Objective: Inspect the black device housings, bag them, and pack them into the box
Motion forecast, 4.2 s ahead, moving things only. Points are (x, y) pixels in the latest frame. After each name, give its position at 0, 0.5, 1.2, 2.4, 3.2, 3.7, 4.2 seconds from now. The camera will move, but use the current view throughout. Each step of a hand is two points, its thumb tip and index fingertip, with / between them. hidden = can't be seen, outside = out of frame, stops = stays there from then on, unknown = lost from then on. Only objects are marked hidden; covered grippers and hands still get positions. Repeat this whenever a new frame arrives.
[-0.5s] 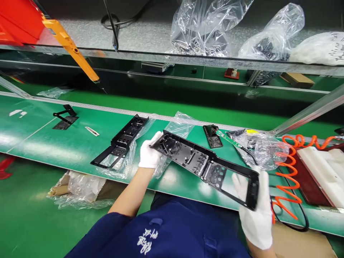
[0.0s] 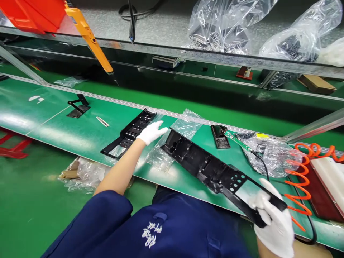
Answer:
black device housing: (218, 176) (247, 174) (224, 177) (228, 172) (226, 171) (229, 169) (223, 172)
clear plastic bag: (176, 136) (171, 133) (175, 123) (188, 121) (186, 127) (189, 120) (187, 119)
left hand: (167, 132)/(165, 131) (164, 138)/(162, 135) (183, 137)/(180, 143) (191, 139)/(185, 143) (195, 144)/(189, 149) (186, 139)/(182, 145) (186, 135)/(184, 140)
right hand: (266, 200)/(265, 184) (288, 212)/(295, 194) (264, 201)/(264, 187) (256, 198)/(259, 200) (254, 195)/(258, 183) (259, 197)/(263, 197) (253, 194)/(257, 200)

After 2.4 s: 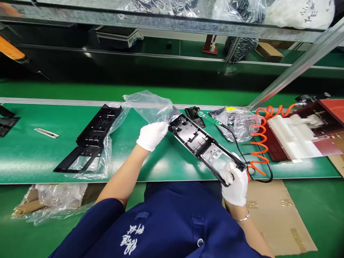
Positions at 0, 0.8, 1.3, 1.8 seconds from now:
left hand: (165, 126)/(161, 132) (170, 131)/(165, 137) (160, 128)/(159, 134) (161, 124)/(159, 129)
right hand: (229, 164)/(232, 164) (226, 162)/(229, 151) (230, 162)/(234, 161) (227, 161)/(230, 164)

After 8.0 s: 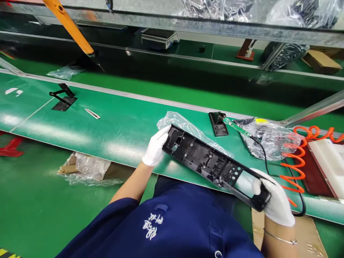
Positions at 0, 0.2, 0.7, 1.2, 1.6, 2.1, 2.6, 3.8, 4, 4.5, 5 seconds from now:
black device housing: (212, 165) (222, 168) (226, 170) (226, 172) (221, 167) (224, 168) (233, 174) (226, 170) (224, 168) (200, 149) (181, 146)
left hand: (167, 133)/(170, 127) (173, 135)/(178, 128) (176, 133)/(180, 127) (175, 129)/(180, 127) (171, 126)/(177, 126) (171, 124)/(180, 127) (172, 133)/(182, 129) (174, 132)/(179, 128) (172, 129)/(179, 127) (169, 120)/(183, 123) (161, 123)/(174, 120)
right hand: (259, 177)/(249, 172) (276, 183)/(262, 175) (288, 189)/(270, 180) (296, 195)/(272, 182) (294, 194)/(270, 180) (295, 192)/(271, 182) (296, 188)/(288, 201) (300, 195)/(275, 182) (299, 194)/(274, 183) (228, 197)/(220, 184) (255, 140)/(258, 138)

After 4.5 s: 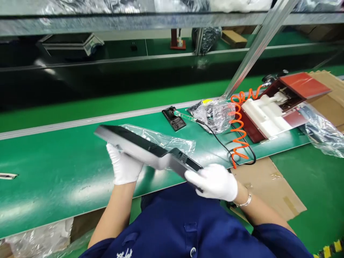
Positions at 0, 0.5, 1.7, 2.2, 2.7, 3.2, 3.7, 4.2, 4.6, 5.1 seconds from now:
black device housing: (153, 153) (136, 159) (139, 161) (145, 158) (144, 154) (143, 150) (141, 151) (149, 151) (150, 152) (145, 154)
small black plastic insert: hidden hidden hidden hidden (194, 164) (192, 170) (192, 167) (145, 131) (122, 124) (115, 127)
left hand: (103, 140)/(127, 134) (94, 148)/(115, 136) (100, 148)/(121, 136) (105, 145)/(128, 133) (109, 140)/(132, 130) (113, 138)/(132, 132) (110, 137)/(131, 129) (119, 133)/(140, 123) (122, 135)/(133, 125) (120, 137)/(135, 129)
right hand: (193, 184)/(184, 176) (206, 119)/(208, 117) (219, 110)/(222, 115) unknown

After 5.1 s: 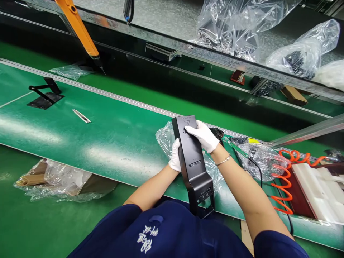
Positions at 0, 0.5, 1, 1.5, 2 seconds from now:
black device housing: (193, 163) (193, 163) (190, 162) outside outside
left hand: (178, 138)/(190, 136) (178, 138)/(190, 136) (170, 136)/(190, 131) (239, 199)/(232, 188) (236, 196)/(225, 185)
right hand: (183, 128)/(186, 125) (184, 125)/(184, 122) (213, 169)/(211, 149) outside outside

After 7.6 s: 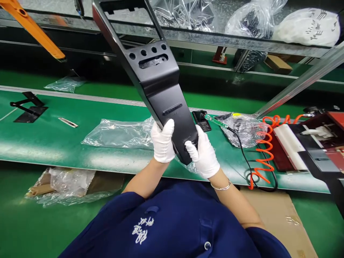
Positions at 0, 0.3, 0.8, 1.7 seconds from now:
black device housing: (160, 90) (163, 87) (156, 87) (184, 111)
right hand: (186, 142)/(195, 124) (200, 137)/(198, 123) (182, 141)/(196, 124) (199, 156)/(194, 157)

